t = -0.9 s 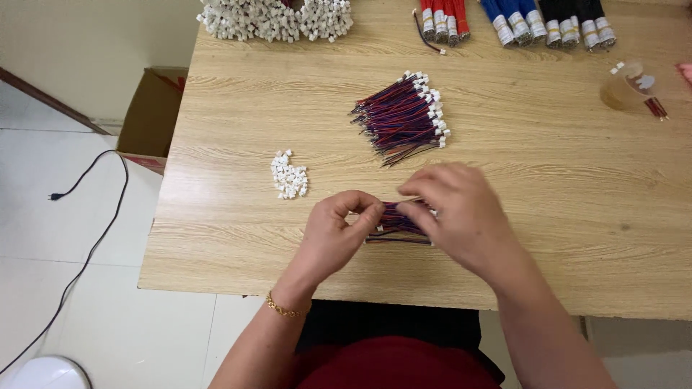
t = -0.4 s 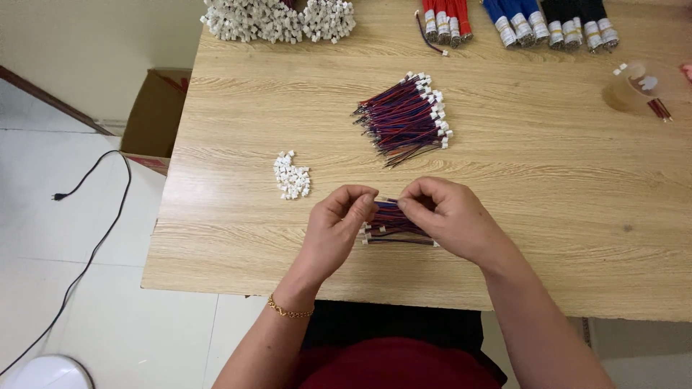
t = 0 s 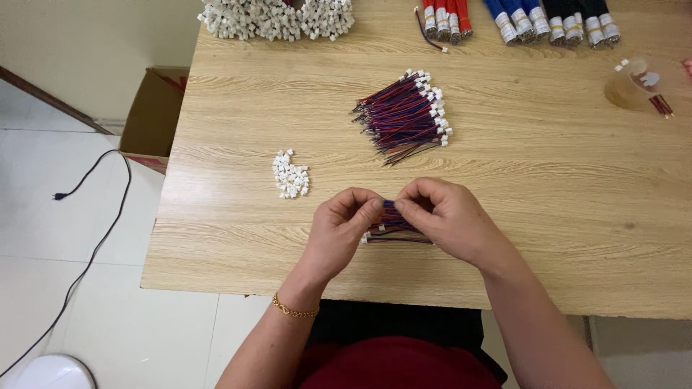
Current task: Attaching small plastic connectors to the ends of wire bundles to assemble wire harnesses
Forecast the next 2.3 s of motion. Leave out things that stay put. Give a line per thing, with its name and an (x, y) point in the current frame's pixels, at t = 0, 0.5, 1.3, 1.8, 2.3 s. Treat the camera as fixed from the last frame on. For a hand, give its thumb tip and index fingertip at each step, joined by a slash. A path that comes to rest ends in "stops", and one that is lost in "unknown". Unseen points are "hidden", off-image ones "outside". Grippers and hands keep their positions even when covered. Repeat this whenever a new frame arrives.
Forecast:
short red, blue and black wire harness: (393, 203) (376, 197) (390, 205) (386, 210) (385, 210)
left hand: (379, 202)/(382, 202) (365, 193)/(366, 191) (354, 213)/(351, 210) (369, 206)/(373, 200) (370, 206)/(379, 199)
right hand: (399, 206)/(398, 206) (381, 196)/(378, 195) (392, 208)/(393, 209) (391, 215)/(395, 214) (390, 215)/(396, 217)

